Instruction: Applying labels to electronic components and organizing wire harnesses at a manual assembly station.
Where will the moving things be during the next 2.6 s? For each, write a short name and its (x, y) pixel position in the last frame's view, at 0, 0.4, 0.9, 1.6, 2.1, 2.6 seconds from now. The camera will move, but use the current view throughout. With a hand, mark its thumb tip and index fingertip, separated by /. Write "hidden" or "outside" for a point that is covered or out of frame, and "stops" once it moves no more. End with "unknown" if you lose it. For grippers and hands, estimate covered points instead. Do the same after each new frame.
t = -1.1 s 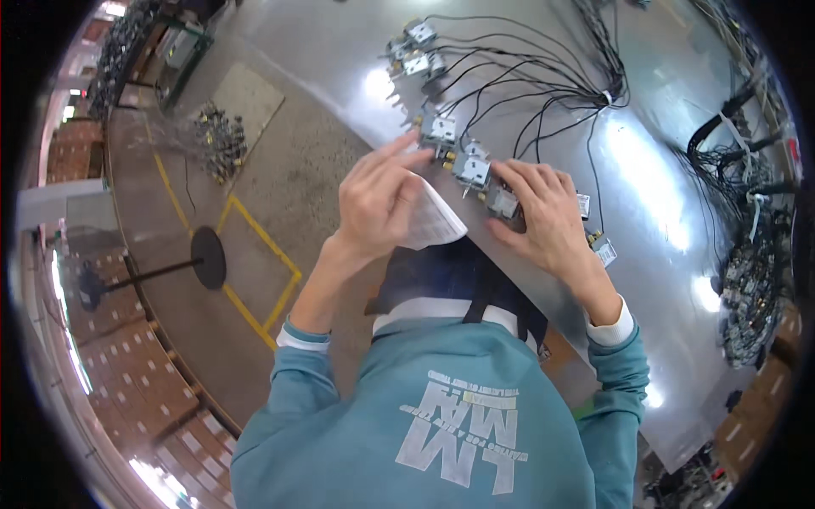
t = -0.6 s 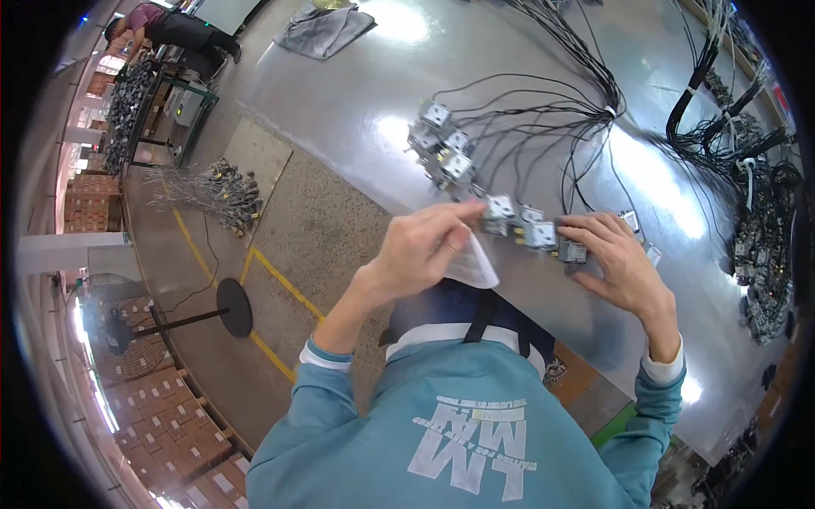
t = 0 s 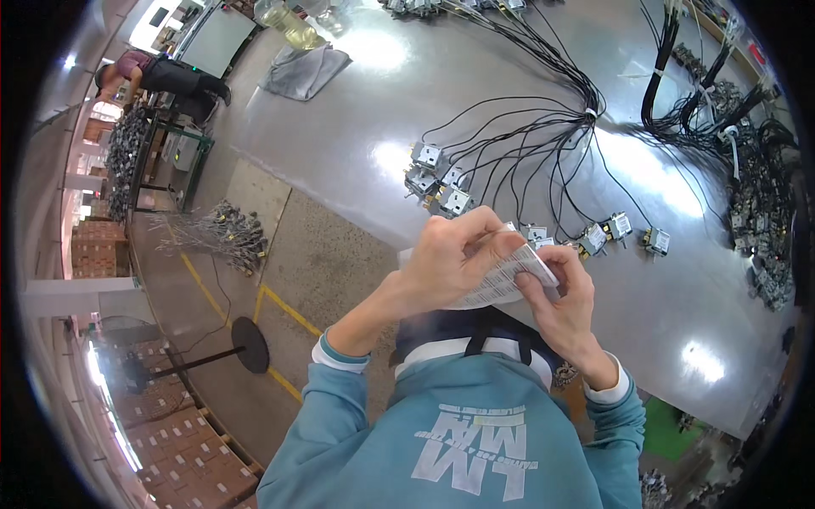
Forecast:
white label sheet: (500, 280) (488, 278) (504, 267) (513, 279) (444, 281) (464, 282)
small white label: hidden hidden (588, 241) (598, 174) (622, 178) (616, 152)
small white label: hidden hidden hidden (554, 195) (579, 223) (577, 211)
small white label: hidden hidden hidden (526, 235) (557, 305) (571, 246)
left hand: (512, 245)/(501, 242) (509, 250)/(498, 243) (511, 237)/(503, 232) (520, 244)/(509, 248) (545, 312)/(535, 303) (564, 300)/(549, 290)
right hand: (518, 276)/(530, 257) (520, 264)/(526, 251) (545, 260)/(556, 247) (539, 243)/(598, 182) (576, 254)/(623, 188) (585, 240)/(614, 164)

